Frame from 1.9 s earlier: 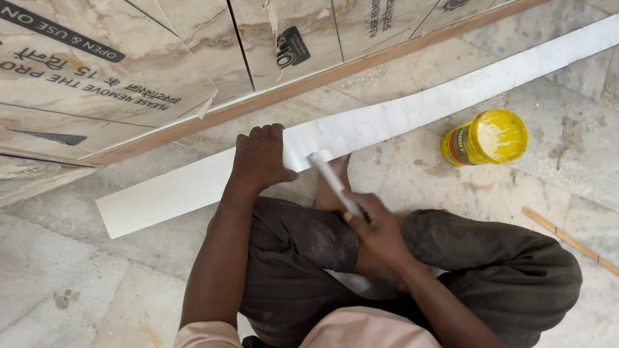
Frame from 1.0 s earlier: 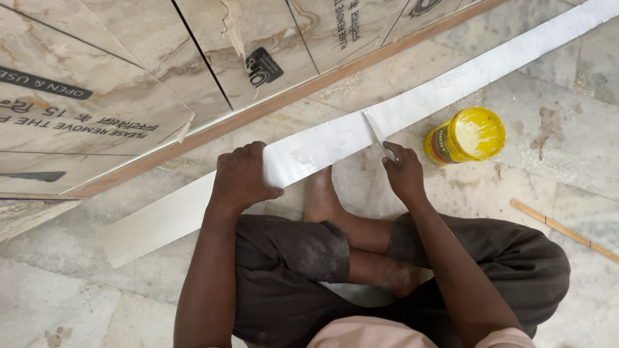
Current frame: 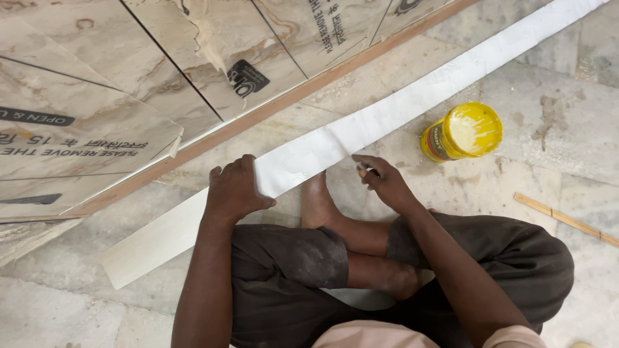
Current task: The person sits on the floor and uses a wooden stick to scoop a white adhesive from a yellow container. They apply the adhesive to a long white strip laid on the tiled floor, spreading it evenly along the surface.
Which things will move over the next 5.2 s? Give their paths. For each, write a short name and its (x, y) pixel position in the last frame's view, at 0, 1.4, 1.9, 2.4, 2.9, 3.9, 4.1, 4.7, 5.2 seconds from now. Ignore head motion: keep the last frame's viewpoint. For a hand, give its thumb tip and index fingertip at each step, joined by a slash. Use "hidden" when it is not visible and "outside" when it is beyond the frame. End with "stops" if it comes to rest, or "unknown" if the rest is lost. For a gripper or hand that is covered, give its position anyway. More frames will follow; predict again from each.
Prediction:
long white laminate strip: (368, 126) (405, 120) (421, 108) stops
yellow adhesive tub: (463, 132) (463, 132) (465, 139) (457, 141) (446, 147) (449, 144) (450, 142) (451, 126) (447, 136)
flat wooden spreader stick: (348, 151) (521, 145) (478, 143) (456, 147) (433, 163) (431, 164) (439, 164) (482, 155) (498, 137)
left hand: (272, 206)/(250, 167) (375, 164)/(362, 114) (445, 126)/(441, 120) (437, 153)/(439, 130) (425, 164)/(422, 140) (432, 174)/(424, 152) (436, 170)/(424, 150) (432, 138)/(420, 131) (369, 152)/(363, 146)
right hand: (362, 174)/(358, 159) (537, 166)/(534, 161) (502, 152)/(495, 152) (464, 161)/(463, 161) (441, 164)/(435, 159) (435, 157)/(427, 158) (443, 161)/(438, 162) (497, 167)/(487, 165) (510, 158)/(523, 144)

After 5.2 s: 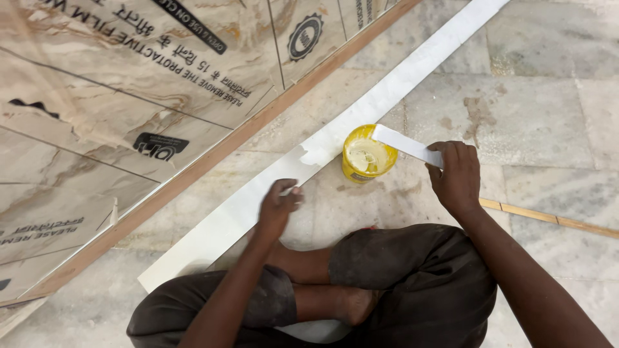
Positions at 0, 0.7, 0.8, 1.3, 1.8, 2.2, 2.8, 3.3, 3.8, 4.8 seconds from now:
long white laminate strip: (327, 141) (312, 153) (309, 155) (304, 160) (320, 152) (318, 147) stops
yellow adhesive tub: (368, 154) (368, 154) (368, 154) (368, 154) (368, 154) (368, 162) (359, 169) (360, 175) (358, 177) (363, 181)
flat wooden spreader stick: (410, 147) (309, 194) (285, 206) (293, 197) (350, 178) (424, 172) (370, 167) (355, 177) (351, 188) (356, 190)
left hand: (296, 189)/(295, 183) (238, 243)/(212, 203) (243, 252)/(219, 205) (244, 252)/(220, 205) (257, 227)/(232, 188) (343, 153)/(343, 151) (339, 185)/(332, 176) (343, 199)/(335, 184) (341, 205)/(332, 194) (349, 210)/(339, 198)
right hand: (429, 164)/(433, 149) (320, 214)/(321, 205) (302, 226)/(302, 211) (317, 208)/(309, 198) (372, 193)/(370, 184) (442, 179)/(442, 178) (384, 175)/(384, 176) (370, 182)/(370, 183) (356, 187)/(358, 186) (360, 189)/(359, 192)

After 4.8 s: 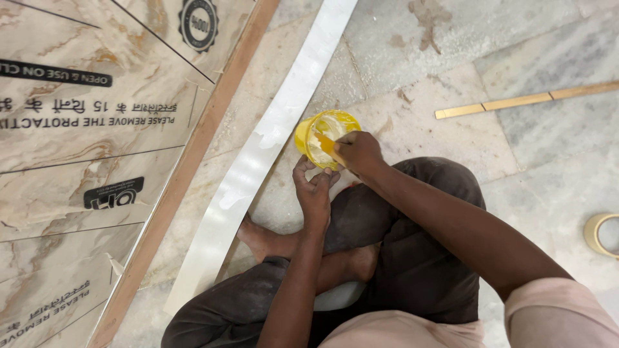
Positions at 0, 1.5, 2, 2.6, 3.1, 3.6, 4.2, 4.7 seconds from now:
yellow adhesive tub: (327, 139) (314, 124) (314, 124) (318, 132) (319, 119) (310, 105) stops
flat wooden spreader stick: (331, 148) (290, 162) (351, 126) (353, 128) (333, 119) (320, 119) (312, 132) (328, 129)
left hand: (327, 171)/(314, 163) (222, 225)/(214, 222) (278, 157)/(275, 148) (302, 147)/(292, 136) (315, 155)/(299, 140) (310, 151)/(293, 140) stops
right hand: (334, 146)/(335, 149) (318, 177)/(310, 166) (364, 130)/(358, 126) (367, 128)/(370, 127) (347, 127)/(346, 125) (327, 121)/(328, 118) (312, 124)/(309, 120) (335, 131)/(332, 131)

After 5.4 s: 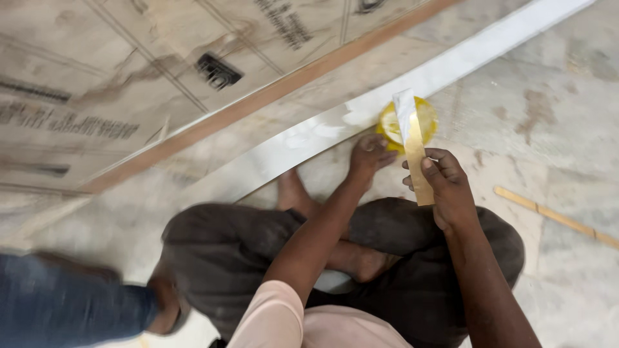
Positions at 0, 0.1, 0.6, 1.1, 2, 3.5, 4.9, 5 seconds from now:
long white laminate strip: (369, 107) (369, 107) (335, 128) (341, 120) (377, 114) stops
yellow adhesive tub: (406, 123) (400, 129) (400, 129) (400, 129) (404, 141) (409, 129) (399, 120) (397, 118)
flat wooden spreader stick: (414, 148) (384, 151) (261, 180) (271, 171) (463, 160) (413, 140) (409, 139) (416, 144)
left hand: (387, 143)/(382, 138) (373, 154)/(370, 150) (210, 196)/(199, 173) (207, 177)/(209, 169) (387, 136)/(381, 132) (391, 162)/(382, 143) (393, 158)/(378, 140) (390, 153)/(375, 136)
right hand: (425, 161)/(418, 155) (394, 163)/(388, 157) (282, 191)/(278, 181) (301, 175)/(292, 171) (482, 167)/(482, 166) (418, 142)/(423, 144) (419, 145)/(414, 145) (426, 153)/(421, 153)

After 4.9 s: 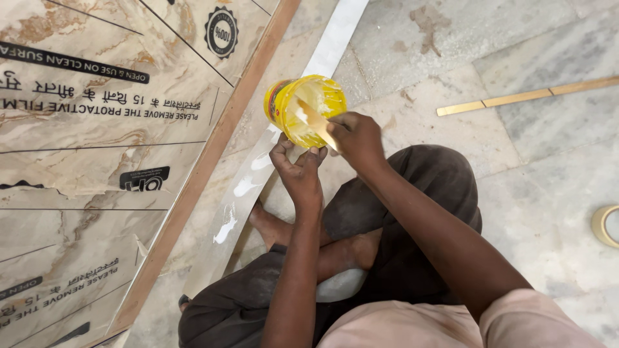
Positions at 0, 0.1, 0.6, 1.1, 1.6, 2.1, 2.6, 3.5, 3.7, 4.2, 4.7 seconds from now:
long white laminate strip: (285, 112) (285, 112) (285, 112) (285, 112) (285, 112) (285, 112) (270, 134) (276, 132) (285, 120) (289, 119) (279, 135)
yellow adhesive tub: (305, 109) (303, 108) (329, 118) (336, 115) stops
flat wooden spreader stick: (318, 124) (327, 124) (355, 130) (363, 123) (352, 121) (308, 132) (199, 261) (215, 251) (252, 201) (312, 123) (372, 113)
left hand: (314, 150)/(292, 141) (310, 146)/(289, 139) (325, 141)/(313, 138) (321, 141)/(319, 136) (295, 156)/(293, 149) (160, 222)/(153, 221) (154, 269)/(162, 286) (152, 262)/(164, 273) (157, 255)/(173, 265) (141, 256)/(157, 260) (151, 299)/(161, 311)
right hand: (328, 125)/(328, 125) (339, 128)/(338, 129) (368, 133)/(362, 133) (373, 134)/(361, 134) (373, 142)/(371, 129) (331, 156)/(330, 140) (227, 255)/(211, 252) (242, 239)/(231, 239) (261, 201)/(258, 198) (330, 130)/(331, 122) (393, 121)/(394, 111)

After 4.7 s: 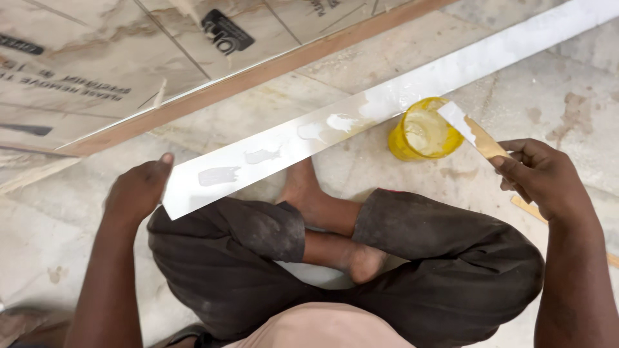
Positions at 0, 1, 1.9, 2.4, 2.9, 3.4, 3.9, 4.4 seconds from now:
yellow adhesive tub: (427, 130) (411, 142) (408, 140) (418, 126) (438, 104) (448, 99) (433, 104) (439, 118)
flat wooden spreader stick: (481, 140) (434, 137) (409, 149) (410, 140) (422, 130) (432, 127) (469, 156) (488, 139)
left hand: (169, 156)/(164, 172) (406, 152)/(398, 137) (386, 156)/(380, 144) (392, 156)/(385, 140) (405, 153)/(396, 119) (417, 149)/(405, 131) (405, 130)/(392, 121) (421, 133)/(409, 130)
right hand: (497, 160)/(500, 152) (441, 149)/(443, 151) (426, 153)/(426, 154) (419, 143)/(416, 144) (432, 124)/(423, 121) (447, 122)/(432, 123) (484, 168)/(469, 168) (494, 167)/(501, 154)

